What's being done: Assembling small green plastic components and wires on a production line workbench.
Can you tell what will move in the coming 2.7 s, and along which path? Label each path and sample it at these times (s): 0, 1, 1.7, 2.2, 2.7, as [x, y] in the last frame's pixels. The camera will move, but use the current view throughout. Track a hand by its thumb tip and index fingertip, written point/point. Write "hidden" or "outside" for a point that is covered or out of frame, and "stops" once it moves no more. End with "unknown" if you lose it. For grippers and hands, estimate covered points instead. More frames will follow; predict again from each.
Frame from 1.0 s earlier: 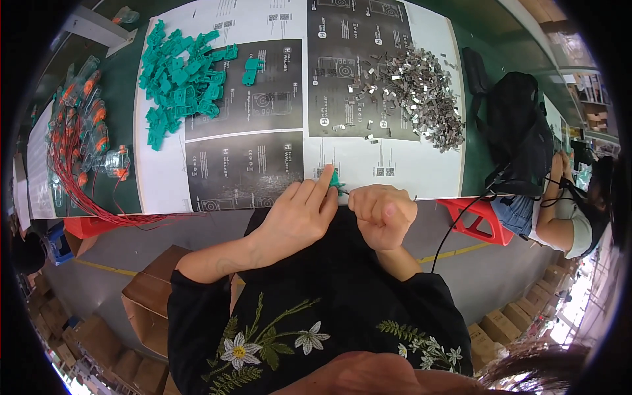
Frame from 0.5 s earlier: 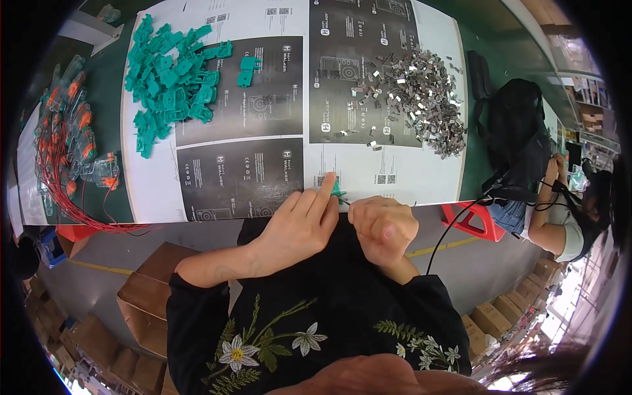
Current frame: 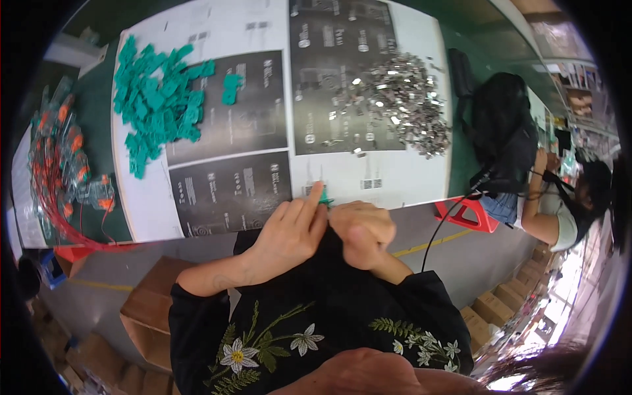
small green plastic component: [325, 198] [315, 184] [316, 189] [315, 210] [493, 231]
small dark-handled screwdriver: [334, 208] [333, 203] [352, 214] [366, 216] hidden
left hand: [308, 224]/[312, 209] [313, 203]/[313, 197] [306, 203]/[304, 202] [306, 227]/[309, 212] [219, 226]/[212, 213]
right hand: [347, 226]/[353, 240] [324, 199]/[325, 193] [328, 205]/[326, 198] [332, 211]/[322, 218] [487, 248]/[475, 241]

